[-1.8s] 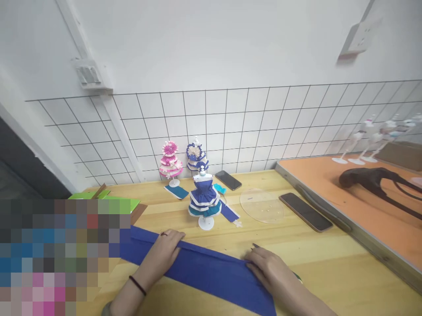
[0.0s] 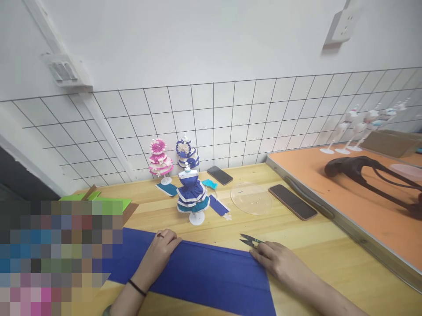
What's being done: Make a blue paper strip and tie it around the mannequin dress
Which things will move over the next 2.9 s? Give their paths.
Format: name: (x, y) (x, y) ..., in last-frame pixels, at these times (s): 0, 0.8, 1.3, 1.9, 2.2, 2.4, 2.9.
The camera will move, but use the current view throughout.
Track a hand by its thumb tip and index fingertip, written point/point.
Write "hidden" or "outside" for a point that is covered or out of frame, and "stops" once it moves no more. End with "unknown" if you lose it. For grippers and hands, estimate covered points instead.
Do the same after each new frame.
left hand: (175, 242)/(183, 241) (176, 243)/(184, 241) (171, 242)/(180, 240) (151, 235)/(157, 236) (159, 239)/(169, 235) (160, 237)/(163, 241) (144, 235)/(148, 239)

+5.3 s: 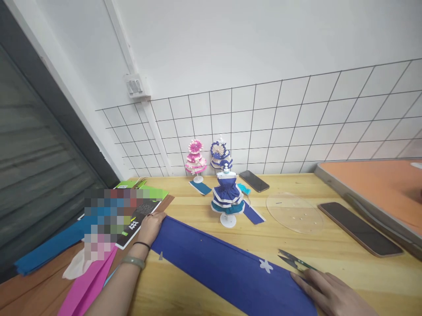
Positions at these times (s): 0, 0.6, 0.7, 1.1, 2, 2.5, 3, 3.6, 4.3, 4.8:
large dark blue paper sheet: (222, 267) (222, 266) (221, 267) (220, 267) (222, 267) (221, 263) (224, 260) (215, 254) stops
small white flower cutout: (266, 265) (266, 265) (266, 265) (266, 265) (266, 265) (266, 265) (266, 265) (265, 260) (269, 231) (264, 233)
left hand: (161, 218)/(168, 218) (163, 218)/(167, 219) (165, 218)/(168, 219) (182, 218)/(169, 221) (191, 221)/(172, 214) (191, 220)/(174, 211) (250, 272)/(249, 247) (254, 282)/(256, 254) (250, 279)/(254, 253) (250, 277)/(253, 252)
right hand: (312, 292)/(291, 277) (313, 292)/(291, 277) (312, 292)/(290, 276) (309, 292)/(290, 276) (310, 288)/(293, 274) (310, 284)/(295, 271) (310, 285)/(294, 271) (277, 263)/(272, 261) (271, 229)/(270, 233) (292, 226)/(292, 234)

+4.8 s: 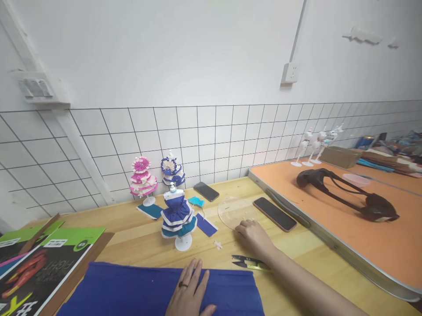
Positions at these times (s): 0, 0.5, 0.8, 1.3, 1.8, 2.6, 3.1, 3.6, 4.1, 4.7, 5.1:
large dark blue paper sheet: (165, 295) (165, 295) (165, 295) (165, 295) (165, 295) (172, 308) (170, 307) (171, 307) (173, 305) (169, 310) (171, 308)
left hand: (210, 304)/(210, 272) (211, 305)/(210, 272) (211, 307)/(211, 273) (210, 308)/(211, 274) (212, 309)/(211, 274) (166, 297)/(168, 267) (125, 285)/(123, 265) (90, 276)/(92, 264) (102, 256)/(101, 258) unknown
right hand: (238, 229)/(239, 237) (221, 241)/(224, 248) (235, 250)/(231, 252) (228, 287)/(225, 286) (227, 284)/(224, 282) (226, 292)/(220, 280) (226, 293)/(220, 279) (225, 297)/(221, 279) stops

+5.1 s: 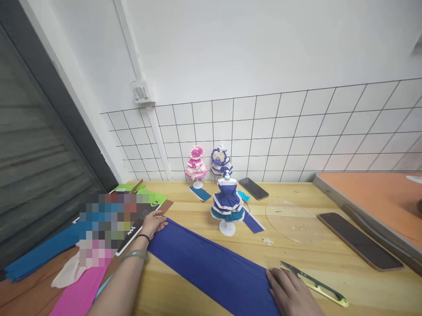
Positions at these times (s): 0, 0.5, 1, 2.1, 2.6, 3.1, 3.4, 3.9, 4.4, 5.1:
right hand: (271, 292)/(264, 275) (271, 292)/(265, 275) (272, 291)/(266, 274) (273, 285)/(268, 275) (211, 263)/(209, 242) (202, 266)/(206, 244) (215, 275)/(218, 249) (259, 282)/(253, 260) (273, 274)/(273, 275) (299, 286)/(286, 284)

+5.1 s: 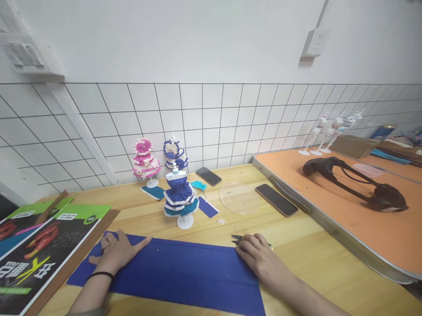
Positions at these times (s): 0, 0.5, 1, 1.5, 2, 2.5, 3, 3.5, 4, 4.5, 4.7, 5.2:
right hand: (244, 254)/(236, 255) (253, 256)/(243, 253) (236, 248)/(226, 238) (167, 281)/(176, 248) (208, 283)/(207, 250) (239, 284)/(230, 252) (238, 286)/(231, 255) (239, 283)/(231, 252) (239, 283)/(230, 254) (241, 277)/(231, 249) (227, 274)/(218, 245) (182, 288)/(183, 252)

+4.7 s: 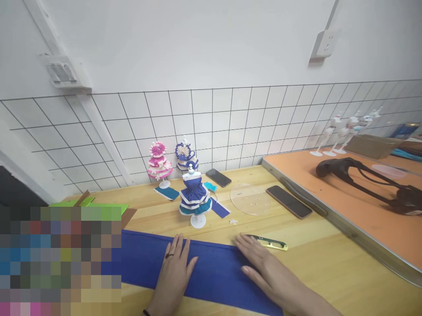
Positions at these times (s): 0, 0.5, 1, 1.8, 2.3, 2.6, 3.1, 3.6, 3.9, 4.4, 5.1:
left hand: (193, 257)/(190, 241) (192, 257)/(192, 241) (176, 251)/(170, 235) (166, 245)/(156, 233) unknown
right hand: (243, 271)/(233, 244) (200, 282)/(198, 250) (202, 283)/(198, 252) (189, 283)/(188, 254) (189, 283)/(187, 255) (191, 282)/(187, 255) (191, 281)/(186, 255) (191, 282)/(187, 255) (191, 281)/(188, 253) (223, 283)/(214, 252) (266, 286)/(251, 255)

